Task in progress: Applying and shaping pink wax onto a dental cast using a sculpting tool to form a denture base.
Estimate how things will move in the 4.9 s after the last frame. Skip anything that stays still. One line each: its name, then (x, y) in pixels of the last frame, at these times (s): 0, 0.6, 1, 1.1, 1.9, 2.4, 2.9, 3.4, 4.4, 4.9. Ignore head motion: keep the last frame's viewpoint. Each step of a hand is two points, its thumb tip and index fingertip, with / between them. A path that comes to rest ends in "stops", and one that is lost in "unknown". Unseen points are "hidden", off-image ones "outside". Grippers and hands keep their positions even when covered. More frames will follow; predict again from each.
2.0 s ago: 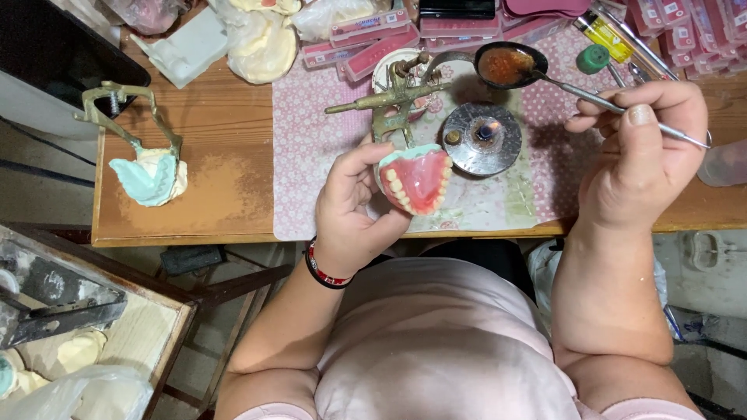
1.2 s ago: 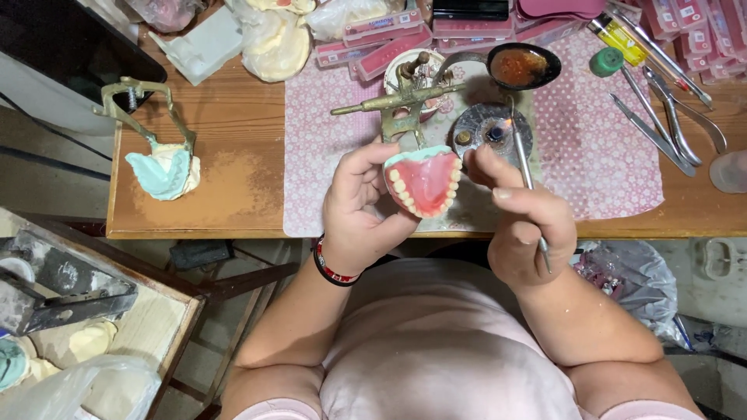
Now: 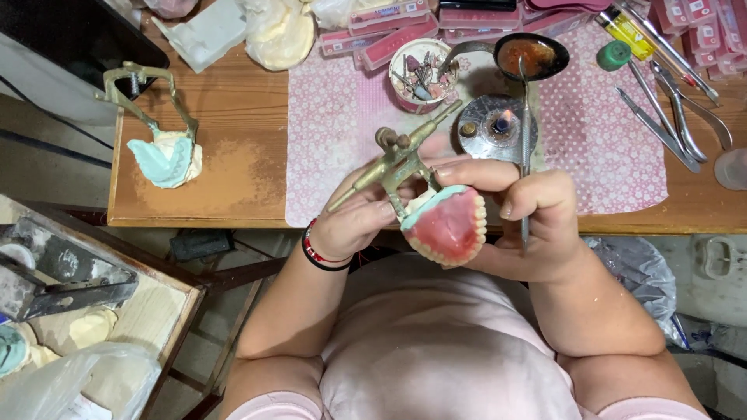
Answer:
pink wax denture cast on brass articulator: (437, 210) (446, 193) (433, 178) (430, 171) (436, 150) (438, 164) stops
metal wax sculpting tool: (525, 149) (596, 133) (648, 112) (644, 98) (622, 105) (544, 156) (545, 167) (622, 123) (548, 143) (559, 145)
left hand: (397, 207)/(422, 171) (416, 222)/(421, 167) (414, 215)/(406, 163) (411, 209)/(403, 156) (433, 187)/(402, 170) (434, 204)/(404, 179) (434, 205)/(404, 183) (431, 203)/(402, 181) (434, 202)/(408, 171) (433, 202)/(403, 173)
right hand: (439, 258)/(517, 214) (538, 210)/(563, 155) (664, 114)/(639, 80) (668, 97)/(642, 82) (651, 92)/(623, 97) (569, 145)/(547, 148) (564, 162)/(548, 158) (644, 120)/(630, 115) (575, 131)/(557, 135) (579, 136)/(563, 134)

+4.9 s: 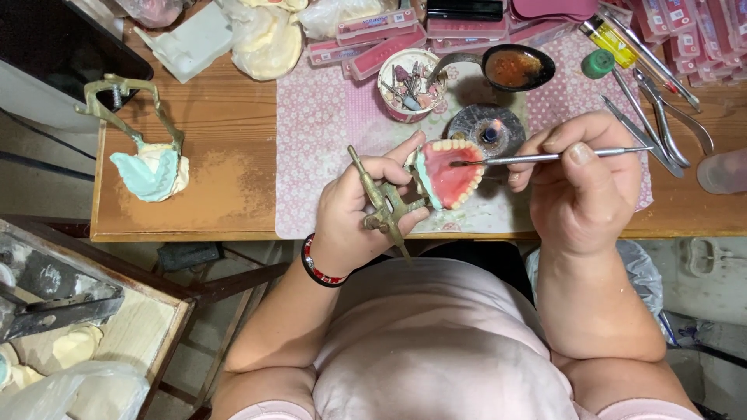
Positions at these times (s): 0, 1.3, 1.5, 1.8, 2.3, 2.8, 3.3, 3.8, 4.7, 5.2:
pink wax denture cast on brass articulator: (433, 176) (425, 168) (428, 170) (429, 171) (428, 170) (421, 163) stops
metal wax sculpting tool: (550, 156) (582, 132) (538, 158) (547, 157) (591, 147) (610, 96) (550, 154) (555, 172) (605, 115) (535, 173)
left hand: (425, 213)/(396, 185) (420, 199)/(385, 190) (421, 199)/(386, 192) (422, 200)/(385, 192) (419, 199)/(385, 192) (418, 194)/(377, 190) (417, 194)/(382, 194) (417, 192)/(383, 192) stops
right hand: (569, 149)/(553, 146) (620, 121)/(590, 124) (561, 153)/(540, 150) (568, 152)/(551, 147) (608, 142)/(586, 138) (629, 83)/(604, 82) (572, 152)/(552, 146) (575, 170)/(553, 166) (623, 106)/(595, 101) (552, 179)/(531, 168)

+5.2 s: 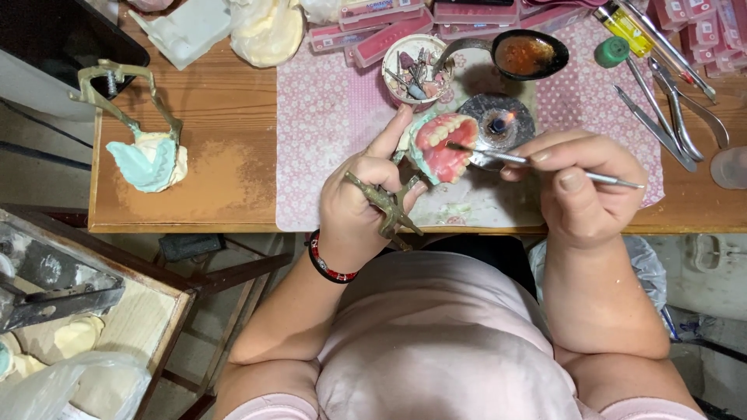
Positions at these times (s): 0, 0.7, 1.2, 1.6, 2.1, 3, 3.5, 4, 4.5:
metal wax sculpting tool: (545, 166) (559, 172) (557, 160) (629, 102) (615, 104) (558, 168) (552, 164) (564, 161) (557, 153)
right hand: (563, 173)/(541, 161) (577, 175)/(552, 167) (575, 167)/(557, 155) (658, 98)/(632, 92) (639, 97)/(613, 93) (577, 173)/(557, 164) (571, 171)/(553, 159) (585, 167)/(565, 158) (579, 160)/(561, 149)

